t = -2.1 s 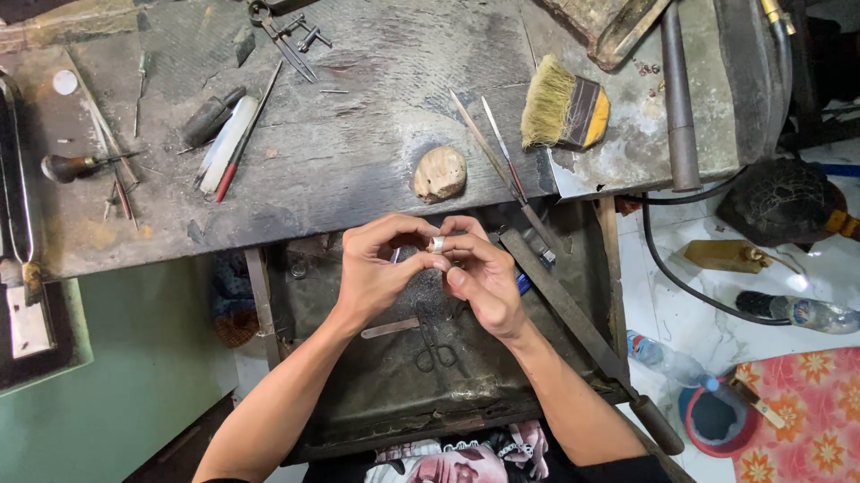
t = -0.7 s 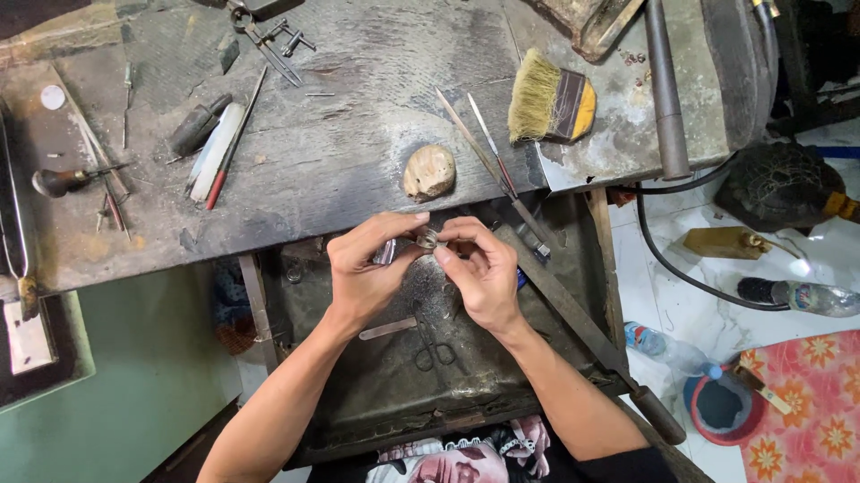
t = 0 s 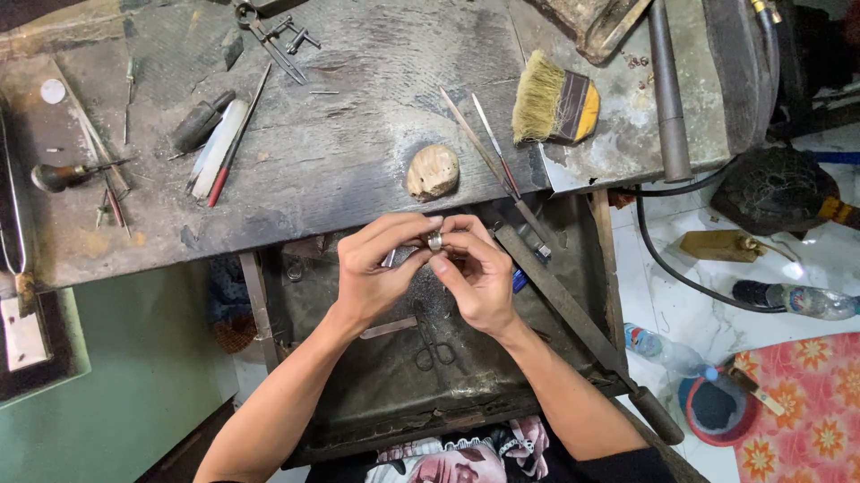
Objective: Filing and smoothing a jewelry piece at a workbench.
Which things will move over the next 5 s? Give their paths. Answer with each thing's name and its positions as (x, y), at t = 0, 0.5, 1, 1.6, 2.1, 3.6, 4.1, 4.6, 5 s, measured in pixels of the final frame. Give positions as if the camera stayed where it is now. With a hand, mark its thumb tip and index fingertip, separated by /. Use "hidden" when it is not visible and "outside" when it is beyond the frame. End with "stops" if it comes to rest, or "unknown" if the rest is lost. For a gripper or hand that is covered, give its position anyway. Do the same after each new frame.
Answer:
silver ring: (435, 241) (434, 241) (414, 227) (416, 227) (420, 229) (453, 170) stops
small needle file with red handle: (496, 146) (496, 146) (490, 149) (479, 145) (482, 144) (476, 182) (460, 160) stops
left hand: (437, 243)/(434, 225) (438, 244)/(436, 239) (417, 233)/(415, 216) (417, 238)/(411, 221) (421, 236)/(415, 221) (446, 178)/(430, 118) (443, 179)/(421, 105) stops
right hand: (431, 259)/(430, 247) (435, 269)/(429, 246) (510, 167)/(514, 153) (503, 166)/(506, 147) (501, 175)/(503, 157) (480, 219)/(474, 186) (469, 208)/(462, 175) stops

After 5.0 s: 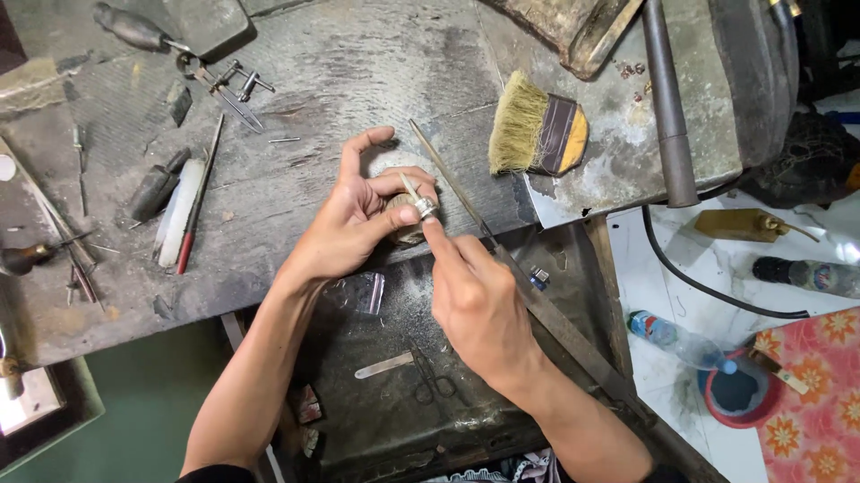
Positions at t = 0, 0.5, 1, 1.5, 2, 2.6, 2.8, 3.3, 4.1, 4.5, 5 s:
small needle file with red handle: (427, 216) (428, 225) (441, 244) (449, 260) (445, 255) (429, 215) (452, 261) (451, 253) (451, 265) stops
right hand: (444, 262)/(432, 225) (448, 271)/(431, 231) (453, 283)/(440, 246) (458, 301)/(448, 261) (457, 292)/(446, 255) (447, 254)/(432, 224) (465, 290)/(452, 261) (464, 283)/(452, 254) (462, 291)/(452, 266) (462, 289)/(456, 263) (455, 283)/(449, 261)

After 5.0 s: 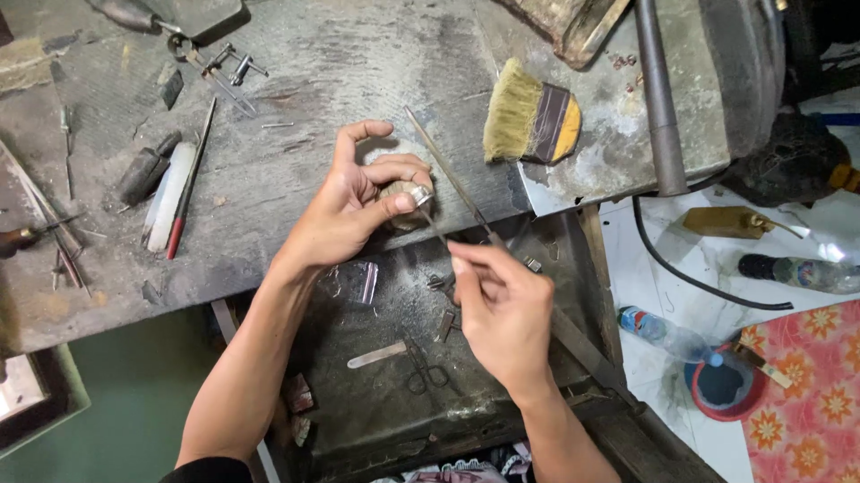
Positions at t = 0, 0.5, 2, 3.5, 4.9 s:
silver ring: (421, 195) (420, 192) (417, 188) (420, 177) (370, 143)
small needle file with red handle: (445, 241) (440, 221) (431, 204) (445, 222) (492, 175)
left hand: (414, 200)/(386, 128) (412, 200)/(386, 127) (409, 197)/(380, 124) (412, 190)/(377, 138) (377, 171)/(377, 154)
right hand: (451, 263)/(445, 242) (443, 243)/(440, 229) (437, 231)/(431, 216) (458, 233)/(441, 223) (499, 202)/(505, 182)

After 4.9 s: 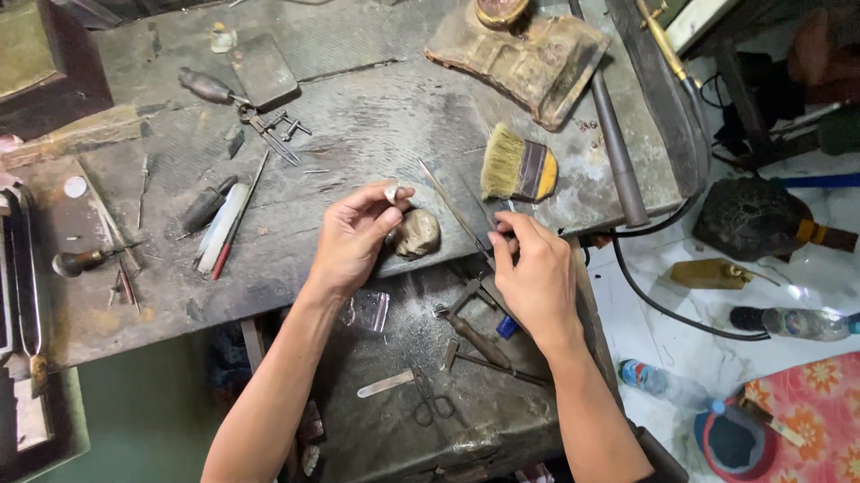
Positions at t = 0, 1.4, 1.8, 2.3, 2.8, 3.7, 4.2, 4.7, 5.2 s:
silver ring: (392, 193) (385, 276) (383, 329) (415, 348) (408, 345) (415, 355) (413, 357) (401, 360) (399, 344)
wide brush with yellow handle: (519, 168) (437, 301) (437, 345) (509, 219) (444, 96) (454, 180) (441, 260) (390, 264) (340, 268)
left hand: (396, 214)/(396, 202) (381, 282)/(393, 293) (371, 319)/(406, 315) (420, 359)/(426, 354) (416, 357)/(419, 353) (421, 366)/(423, 361) (419, 367)/(418, 365) (411, 364)/(407, 366) (401, 359)/(398, 356)
right hand: (489, 237)/(493, 222) (447, 320)/(466, 283) (428, 343)/(446, 304) (522, 225)/(516, 230) (456, 113)/(441, 76) (502, 191)/(481, 191) (471, 274)/(450, 259) (398, 192)/(393, 172) (380, 265)/(341, 233)

